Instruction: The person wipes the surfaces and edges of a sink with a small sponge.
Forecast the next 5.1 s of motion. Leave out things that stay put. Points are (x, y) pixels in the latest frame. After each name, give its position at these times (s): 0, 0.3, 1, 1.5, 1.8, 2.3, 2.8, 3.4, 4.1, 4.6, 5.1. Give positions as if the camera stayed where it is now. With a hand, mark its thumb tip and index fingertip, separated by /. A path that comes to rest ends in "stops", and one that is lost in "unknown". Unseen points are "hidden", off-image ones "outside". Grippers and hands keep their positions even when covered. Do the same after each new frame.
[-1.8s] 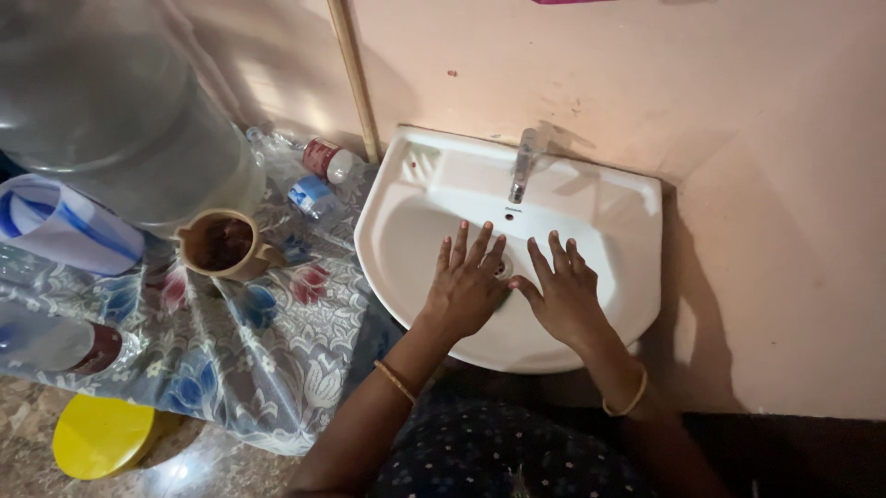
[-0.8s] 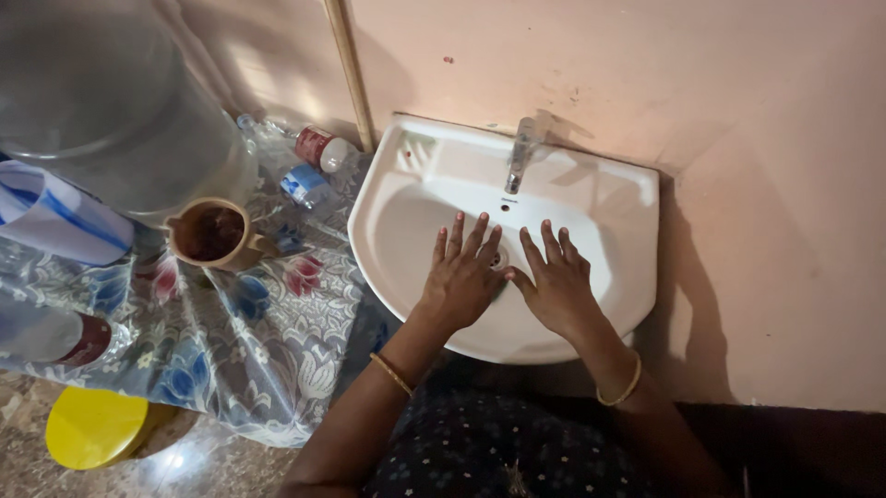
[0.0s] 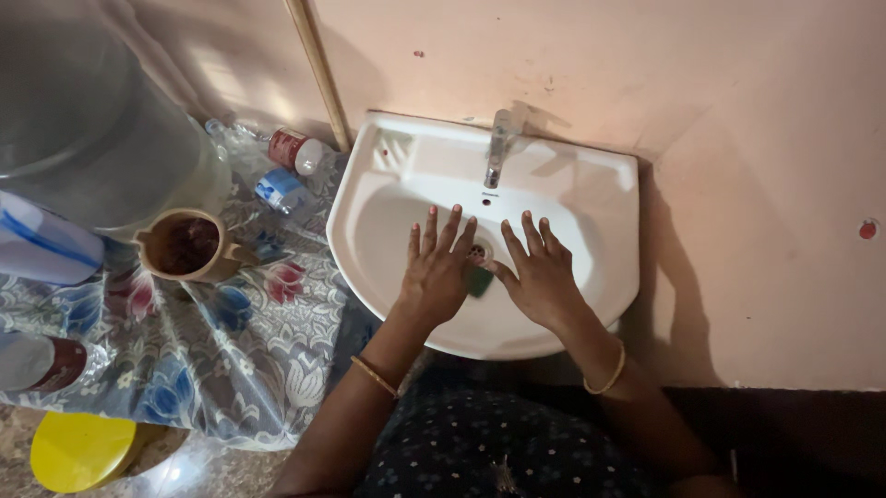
small green scouring sponge: (479, 281) (479, 281) (479, 281) (479, 281) (479, 281) (479, 281) (479, 281) (479, 281) (479, 281) (479, 281) (496, 301)
left hand: (476, 259)/(473, 217) (481, 262)/(473, 220) (482, 262)/(475, 221) (483, 263)/(475, 221) (486, 265)/(474, 220) (486, 263)/(475, 221) (488, 264)/(476, 221) (470, 261)/(458, 216) (373, 264)/(349, 223) (362, 261)/(341, 221) (366, 258)/(347, 217)
right hand: (491, 268)/(505, 224) (489, 267)/(506, 224) (489, 267)/(508, 224) (489, 268)/(510, 225) (490, 268)/(509, 226) (489, 268)/(510, 226) (489, 269)/(510, 225) (482, 265)/(499, 223) (460, 290)/(458, 276) (449, 262)/(446, 261) (468, 302)/(472, 286)

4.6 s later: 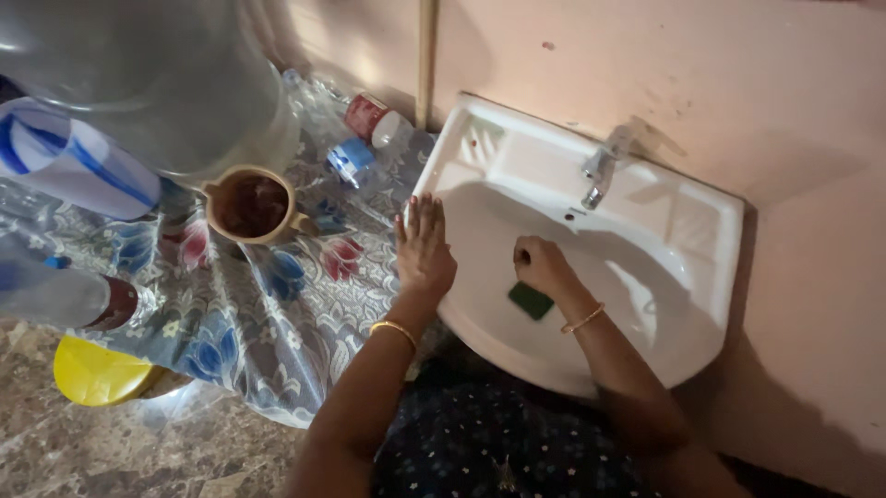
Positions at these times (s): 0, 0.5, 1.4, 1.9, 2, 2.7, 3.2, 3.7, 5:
small green scouring sponge: (530, 299) (547, 308) (513, 123) (466, 145) (461, 159) (469, 148) (483, 136) (495, 143) (484, 142)
right hand: (523, 263)/(519, 261) (529, 307)/(535, 291) (520, 147)/(510, 117) (465, 164)/(461, 154) (464, 185)/(460, 171) (474, 149)/(467, 136) (500, 135)/(480, 114) (508, 137)/(494, 119) (464, 151)/(490, 115)

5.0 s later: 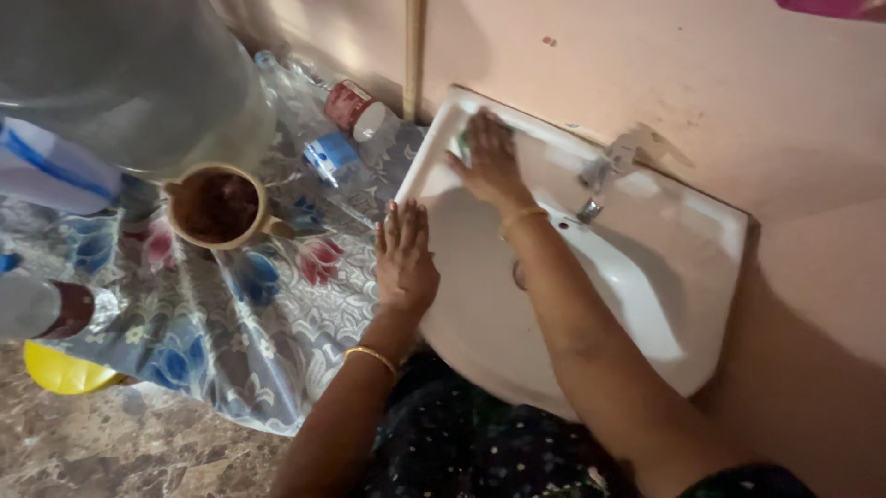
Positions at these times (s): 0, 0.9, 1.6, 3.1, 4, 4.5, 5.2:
small green scouring sponge: (469, 140) (439, 108) (514, 135) (519, 163) (521, 155) (506, 164) (608, 196)
left hand: (427, 252)/(419, 205) (425, 252)/(419, 204) (425, 252)/(416, 206) (424, 253)/(416, 204) (421, 256)/(412, 209) (423, 255)/(414, 208) (427, 259)/(429, 221)
right hand: (447, 153)/(474, 114) (413, 133)/(443, 90) (485, 152)/(522, 113) (484, 189)/(519, 149) (485, 180)/(524, 143) (468, 195)/(507, 151) (564, 226)/(611, 186)

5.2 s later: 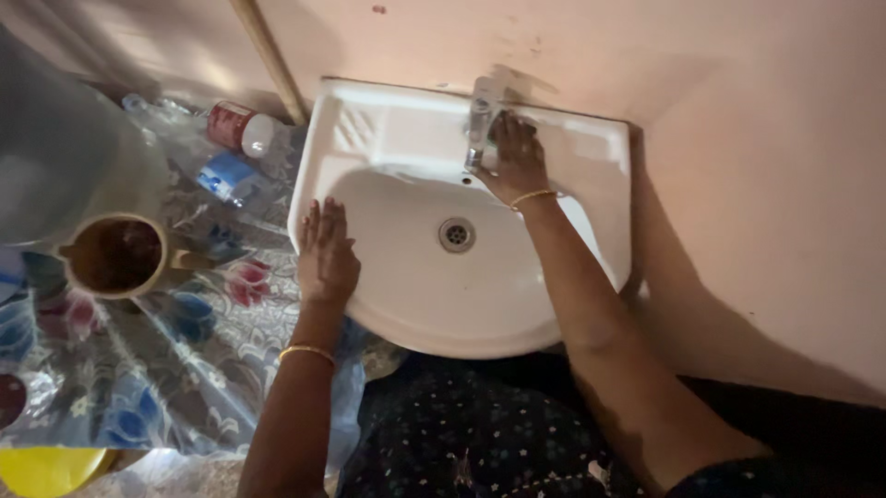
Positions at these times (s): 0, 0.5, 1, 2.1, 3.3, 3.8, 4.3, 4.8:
small green scouring sponge: (501, 129) (494, 131) (495, 129) (520, 125) (568, 172) (553, 151) (529, 141) (596, 146)
left hand: (348, 241)/(337, 204) (376, 260)/(353, 229) (366, 257)/(350, 234) (362, 259)/(349, 239) (363, 256)/(351, 240) (359, 256)/(349, 241) stops
right hand: (471, 170)/(501, 118) (470, 164)/(495, 118) (464, 169)/(496, 125) (497, 152)/(528, 117) (520, 197)/(570, 160) (509, 178)/(560, 144) (490, 168)/(538, 129) (555, 169)/(603, 138)

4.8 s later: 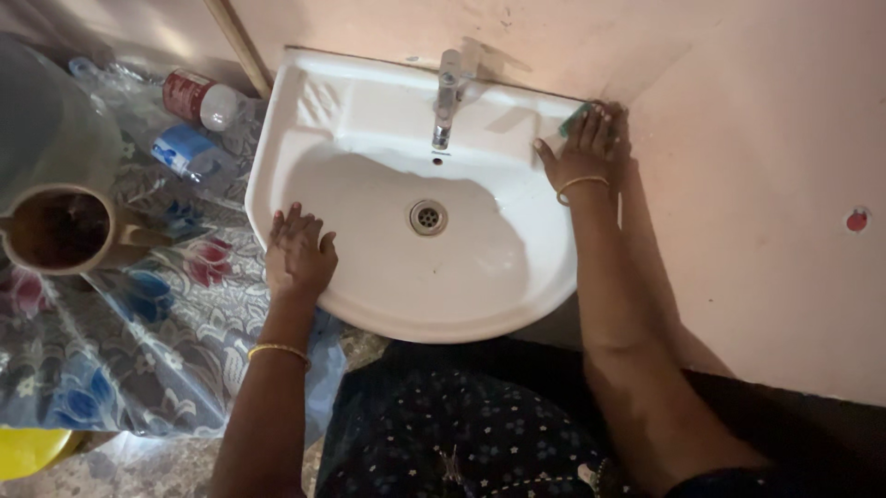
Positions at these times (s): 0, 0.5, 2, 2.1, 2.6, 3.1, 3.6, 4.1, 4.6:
small green scouring sponge: (579, 120) (571, 197) (242, 175) (229, 171) (201, 197) (207, 126) (286, 294) (376, 298) (540, 253)
left hand: (328, 235)/(321, 225) (333, 237)/(324, 228) (143, 412)/(131, 396) (131, 419)/(119, 402) (142, 405)/(131, 391) (137, 403)/(124, 389) (207, 341)/(194, 319) (329, 281)/(321, 261) (327, 281)/(320, 258)
right hand: (536, 144)/(586, 112) (530, 222)/(579, 189) (261, 191)/(238, 175) (239, 177)/(216, 162) (226, 202)/(187, 190) (233, 142)/(198, 132) (311, 313)/(282, 291) (385, 319)/(370, 294) (524, 285)/(509, 268)

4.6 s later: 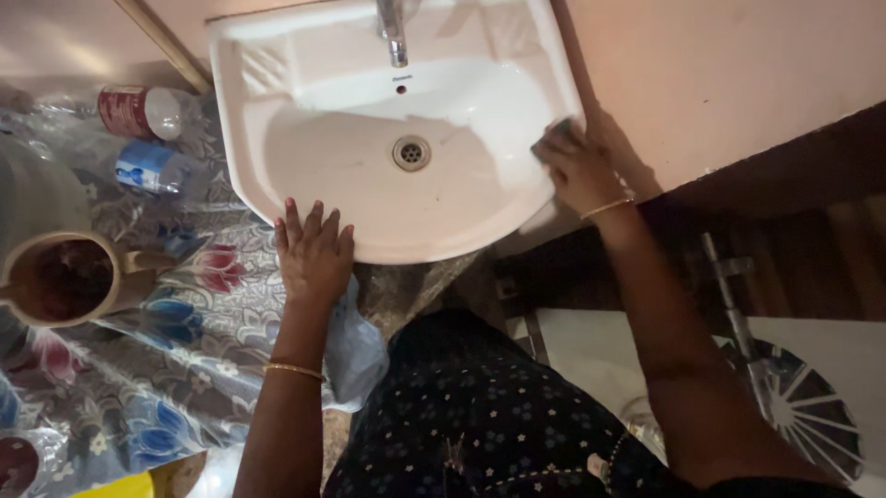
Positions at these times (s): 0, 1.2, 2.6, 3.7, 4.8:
small green scouring sponge: (554, 138) (461, 214) (451, 209) (292, 204) (374, 236)
left hand: (349, 231)/(335, 213) (336, 235)/(325, 230) (324, 244)/(317, 240) (253, 231)/(209, 192) (261, 230)/(232, 191)
right hand: (546, 177)/(526, 165) (465, 221)/(449, 217) (459, 208)/(447, 219) (318, 222)/(289, 202) (406, 237)/(388, 244)

